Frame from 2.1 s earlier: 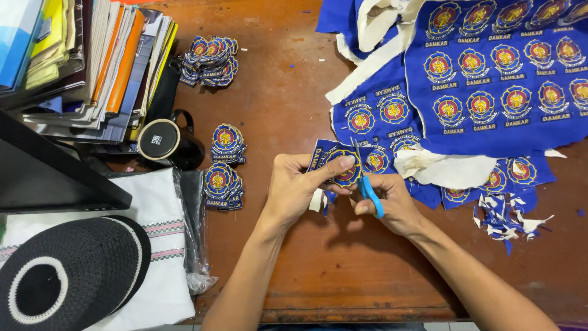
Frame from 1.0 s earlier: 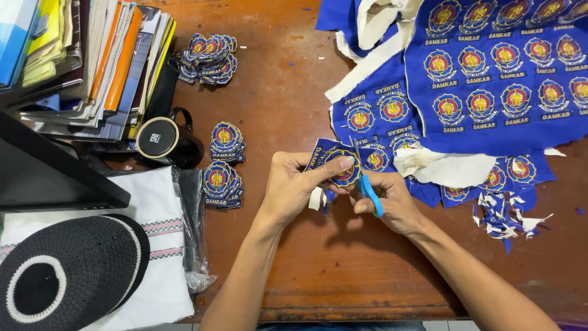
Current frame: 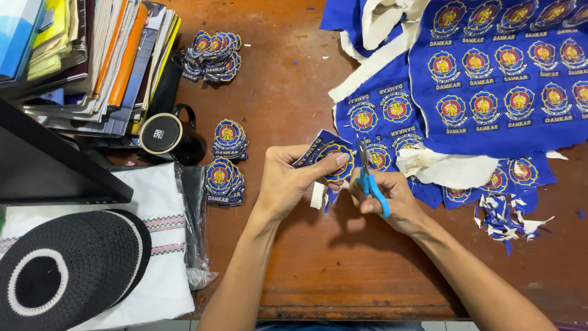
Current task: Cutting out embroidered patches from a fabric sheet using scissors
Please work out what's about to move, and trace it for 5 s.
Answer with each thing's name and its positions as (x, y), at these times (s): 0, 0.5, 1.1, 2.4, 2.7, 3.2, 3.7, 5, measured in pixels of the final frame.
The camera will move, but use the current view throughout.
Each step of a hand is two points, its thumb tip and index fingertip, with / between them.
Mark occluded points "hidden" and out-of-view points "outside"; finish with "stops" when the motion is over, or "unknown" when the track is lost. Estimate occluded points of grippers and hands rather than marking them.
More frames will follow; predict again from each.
blue-handled scissors: (367, 177) (359, 182) stops
embroidered DAMKAR patch: (330, 158) (326, 146) stops
left hand: (346, 160)/(341, 160) (345, 155)/(336, 147) (345, 153)/(335, 142) (342, 155)/(333, 136) stops
right hand: (353, 207)/(364, 207) (350, 215)/(360, 211) (347, 214)/(358, 210) (346, 213)/(360, 209) (346, 214)/(361, 210) (345, 217)/(360, 213) (344, 213)/(358, 211) (344, 210)/(360, 210)

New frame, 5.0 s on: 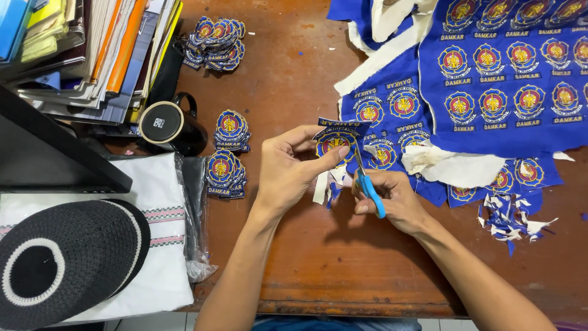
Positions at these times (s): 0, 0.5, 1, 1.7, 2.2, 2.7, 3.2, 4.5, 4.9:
left hand: (349, 148)/(339, 127) (350, 150)/(341, 130) (346, 154)/(337, 132) (347, 153)/(337, 133) (349, 149)/(341, 133) (352, 150)/(344, 132) (354, 155)/(344, 135) (361, 157)/(353, 142) (363, 160)/(354, 146)

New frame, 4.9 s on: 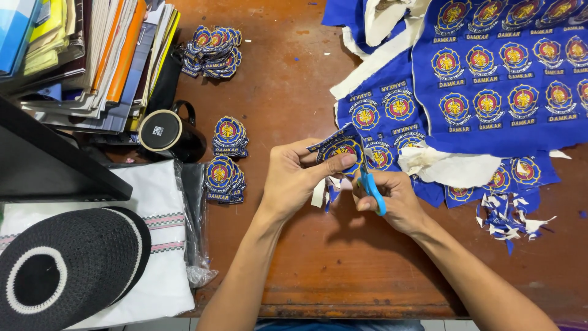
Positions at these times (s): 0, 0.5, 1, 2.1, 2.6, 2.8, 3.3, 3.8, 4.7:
blue-handled scissors: (367, 176) (366, 176) (364, 177) (359, 183) (358, 184) (357, 185) (356, 187) (355, 190) (354, 192)
embroidered DAMKAR patch: (340, 152) (339, 152) (337, 155) (329, 162) (327, 166) (326, 167) (321, 170) (319, 172) (317, 173)
left hand: (356, 163)/(348, 149) (351, 155)/(346, 153) (348, 158)/(343, 157) (340, 169)/(334, 170) (335, 173)/(330, 168) (335, 173)/(331, 167) (333, 173)/(328, 170) (332, 177)/(329, 170) (332, 182)/(333, 166)
right hand: (349, 201)/(365, 204) (349, 202)/(364, 205) (345, 207)/(363, 209) (347, 218)/(364, 213) (348, 218)/(364, 212) (348, 220)/(366, 213) (348, 223)/(367, 215) (348, 226)/(369, 217) (348, 229)/(371, 218)

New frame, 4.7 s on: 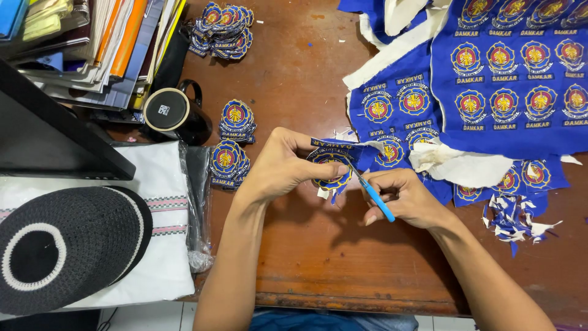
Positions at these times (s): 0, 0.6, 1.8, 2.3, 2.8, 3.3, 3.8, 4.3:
blue-handled scissors: (366, 185) (369, 186) (369, 188) (370, 184) (374, 180) (383, 176) stops
embroidered DAMKAR patch: (331, 163) (335, 160) (342, 166) (344, 163) (350, 156) (358, 154) (355, 155) (359, 152)
left hand: (346, 173)/(347, 157) (348, 168)/(346, 158) (362, 182)/(358, 167) (364, 179)/(359, 167) (365, 153)/(358, 148) (374, 150)/(365, 145) stops
right hand: (357, 222)/(381, 212) (367, 223)/(378, 215) (367, 224)/(378, 216) (365, 220)/(375, 214) (363, 213)/(374, 209) (374, 210)/(384, 204) (371, 211)/(379, 208) (370, 206)/(383, 205)

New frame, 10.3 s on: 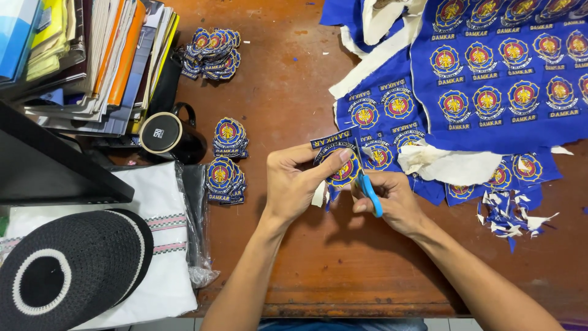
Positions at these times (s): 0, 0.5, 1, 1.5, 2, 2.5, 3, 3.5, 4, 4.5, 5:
embroidered DAMKAR patch: (337, 160) (334, 160) (312, 143) (317, 142) (313, 141) (312, 138) (307, 132) (310, 133) (317, 135) (325, 140) (325, 139)
left hand: (344, 157)/(339, 154) (344, 158)/(338, 154) (325, 143)/(320, 136) (324, 141)/(319, 138) (319, 144)/(319, 140) (324, 144)/(306, 107) (321, 136)/(322, 126) (326, 150)/(323, 127) (333, 153)/(331, 127) (338, 158)/(338, 131) (337, 161)/(338, 131)
right hand: (345, 205)/(367, 208) (346, 207)/(363, 209) (363, 220)/(373, 210) (357, 204)/(374, 203) (364, 204)/(380, 194) (361, 200)/(371, 196) (360, 206)/(369, 199) (357, 204)/(368, 201) (356, 205)/(366, 202) (364, 207)/(366, 202) (361, 205)/(366, 200)

